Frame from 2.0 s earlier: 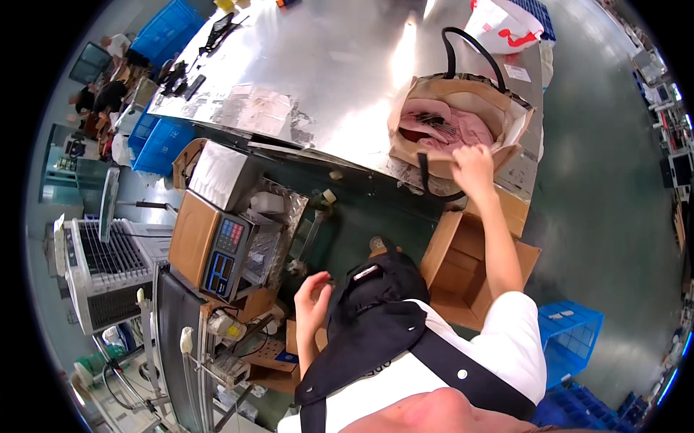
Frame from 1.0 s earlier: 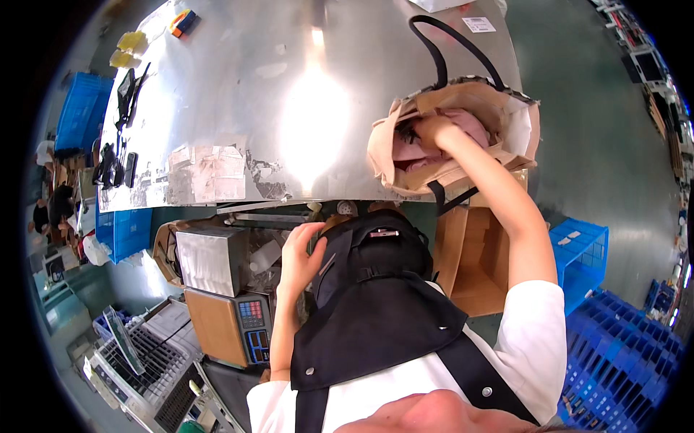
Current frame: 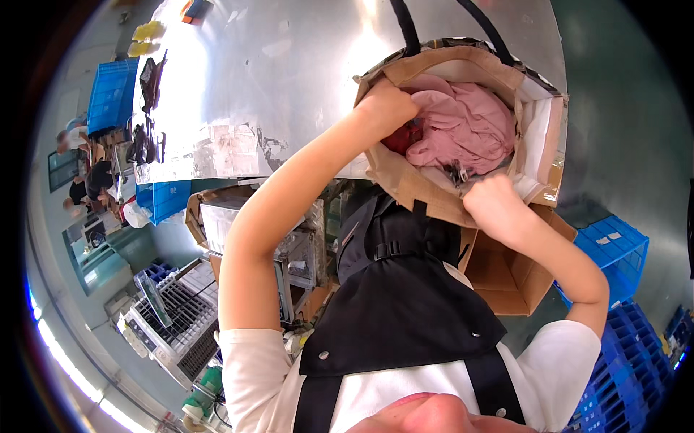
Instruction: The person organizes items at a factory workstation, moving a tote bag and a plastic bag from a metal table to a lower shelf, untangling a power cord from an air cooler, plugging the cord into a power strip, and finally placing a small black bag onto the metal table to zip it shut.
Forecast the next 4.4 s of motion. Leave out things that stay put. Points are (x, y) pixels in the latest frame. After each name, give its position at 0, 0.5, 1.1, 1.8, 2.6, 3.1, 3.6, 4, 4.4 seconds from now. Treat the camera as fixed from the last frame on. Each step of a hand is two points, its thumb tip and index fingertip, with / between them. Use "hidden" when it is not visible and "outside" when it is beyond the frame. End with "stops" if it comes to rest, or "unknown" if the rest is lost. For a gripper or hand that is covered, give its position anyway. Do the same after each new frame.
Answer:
tan tote bag with black handles: (464, 132) (478, 122) (471, 132) (470, 137) (468, 136) (471, 136) (458, 132) (457, 133) (442, 141)
pink garment: (461, 124) (461, 117) (457, 105) (450, 122) stops
bunch of keys: (460, 173) (478, 153) stops
red dragon fruit: (401, 136) (406, 142) (432, 126) (448, 102) (429, 142) hidden hidden hidden hidden
left hand: (390, 118)/(395, 113) (390, 114)/(402, 108) (380, 128)/(396, 111) (383, 202)/(379, 199) (385, 204)/(388, 195) (405, 218)/(403, 204) (442, 223)/(443, 213) (344, 272)/(368, 244) (463, 138)/(466, 128)
right hand: (478, 208)/(482, 208) (413, 152)/(401, 125) (437, 149)/(436, 104) (460, 96)/(447, 96) (438, 161)/(440, 128) (491, 191)/(498, 183) (518, 208)/(531, 206) (547, 229)/(557, 218) (554, 223)/(562, 216)

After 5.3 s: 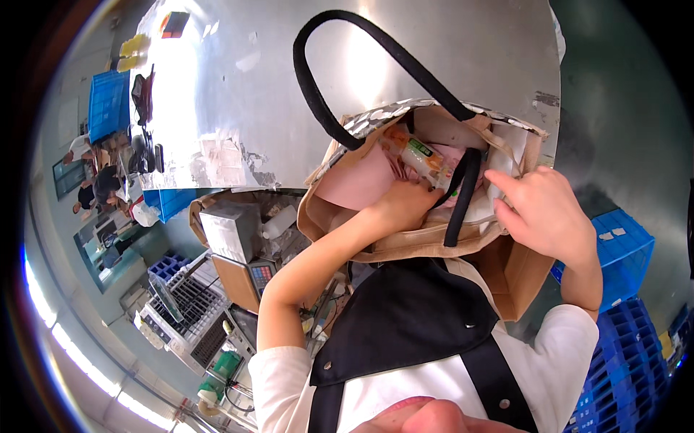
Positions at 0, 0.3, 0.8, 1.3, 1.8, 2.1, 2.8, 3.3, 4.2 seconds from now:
tan tote bag with black handles: (418, 179) (418, 165) (425, 142) (347, 104) (236, 114) (252, 129) (242, 136) (242, 134) (233, 146)
white bag with red handles: hidden outside outside hidden outside (382, 69) (341, 97) (351, 89) (339, 124)
pink garment: (374, 179) (429, 155) stops
left hand: (424, 207)/(438, 194) (399, 173)/(403, 163) (320, 114)/(318, 116) (148, 230)/(164, 234) (216, 192)/(187, 175) (357, 92)/(329, 80) (316, 104)/(297, 86) (299, 63)/(294, 62) (302, 105)/(293, 107)
right hand: (508, 204)/(497, 179) (510, 224)/(495, 192) outside outside (420, 69)/(423, 65) (418, 176)/(421, 159) (478, 168)/(483, 159) (478, 170)/(474, 162) (367, 84)/(358, 69)

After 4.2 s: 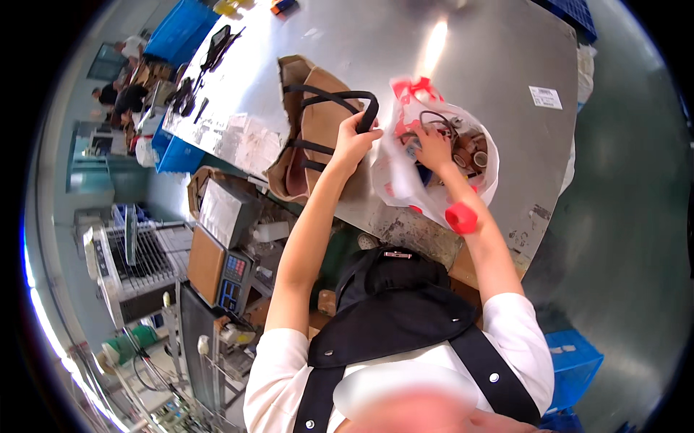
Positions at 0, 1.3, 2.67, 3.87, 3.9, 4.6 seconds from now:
tan tote bag with black handles: (311, 130) (332, 121) (367, 145) (259, 311) (258, 316) (308, 394)
white bag with red handles: (436, 157) (435, 159) (476, 173) (278, 341) (265, 352) (265, 431)
white power strip with gray cord: (411, 144) (603, 113) hidden (498, 112) (498, 112) hidden
left hand: (381, 134)/(376, 132) (422, 93)/(413, 86) (473, 236)/(460, 229) (282, 371)/(270, 363) (289, 374)/(278, 367) (338, 403)/(334, 400)
right hand: (420, 148)/(419, 133) (636, 123)/(649, 120) (604, 17)/(601, 18) (466, 183)/(465, 180) (458, 183)/(458, 180) (324, 327)/(318, 324)

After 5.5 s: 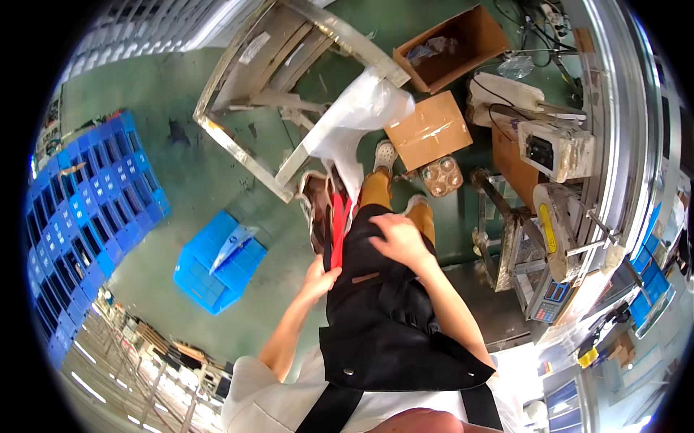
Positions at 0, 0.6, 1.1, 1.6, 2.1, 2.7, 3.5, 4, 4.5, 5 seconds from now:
tan tote bag with black handles: (319, 208) (331, 248) (393, 316) (498, 280) (582, 193) (520, 30) (514, 39) (478, 54) (435, 43) (435, 43)
white bag with red handles: (346, 195) (368, 206) (399, 264) (393, 234) (421, 202) (453, 187) (459, 206) (442, 187) (471, 187) (483, 102)
left hand: (340, 268)/(334, 260) (351, 319)/(347, 307) (353, 403)/(338, 385) (475, 380)/(480, 352) unknown
right hand: (376, 238)/(376, 219) (351, 291)/(337, 271) (406, 364)/(402, 357) (418, 371)/(430, 361) (446, 288)/(441, 292) (431, 285)/(431, 282) (429, 289)/(431, 284) (422, 283)/(425, 279) (460, 266)/(463, 259) (580, 117)/(561, 118)

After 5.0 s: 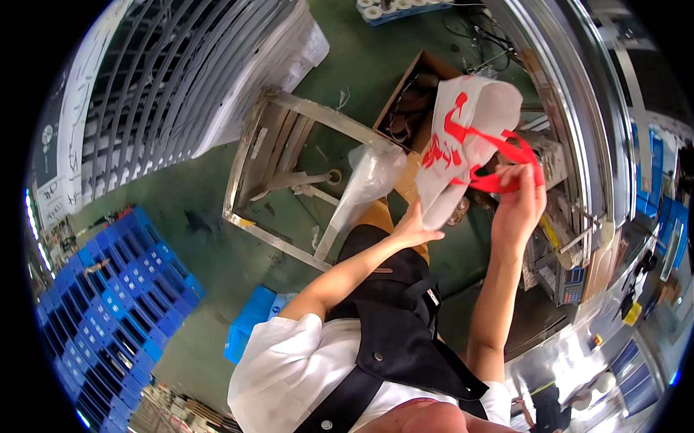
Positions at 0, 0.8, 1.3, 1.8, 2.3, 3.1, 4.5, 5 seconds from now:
white bag with red handles: (461, 141) (420, 86) (425, 79) (437, 106) stops
white power strip with gray cord: hidden hidden hidden hidden (481, 400) (481, 400) (462, 422) outside
left hand: (440, 235)/(420, 194) (435, 174)/(415, 153) (415, 144)/(415, 132) (397, 122)/(395, 118) (413, 208)/(407, 190) (438, 258)/(437, 256) (406, 178)/(443, 131) (385, 352)/(412, 318)
right hand: (529, 168)/(515, 175) (468, 113)/(459, 114) (488, 103)/(479, 101) (464, 207)/(466, 199) (473, 346)/(472, 344) (486, 375)/(484, 381) outside outside

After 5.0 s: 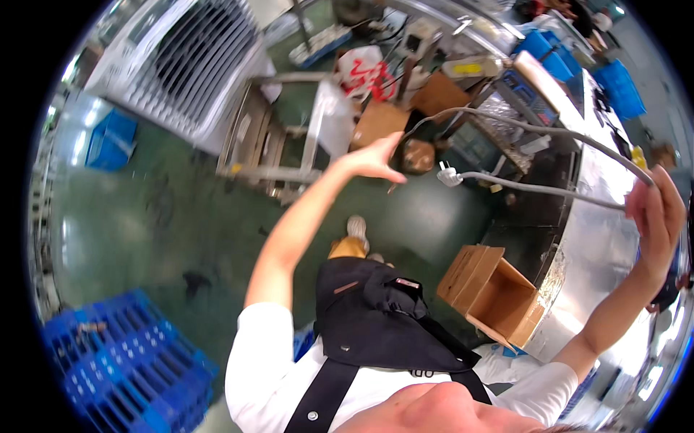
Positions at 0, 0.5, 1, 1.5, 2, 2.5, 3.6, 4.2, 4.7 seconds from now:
white power strip with gray cord: (455, 111) (301, 247) (153, 290) (124, 209) (120, 183) (127, 123) (155, 135) (176, 115) (200, 60)
left hand: (403, 183)/(403, 132) (315, 219)/(319, 227) (155, 308)/(163, 299) (103, 279)/(107, 266) (99, 243)/(100, 235) (112, 153)/(115, 155) (148, 144)/(152, 145) (174, 145)/(176, 148) (187, 109)/(190, 115)

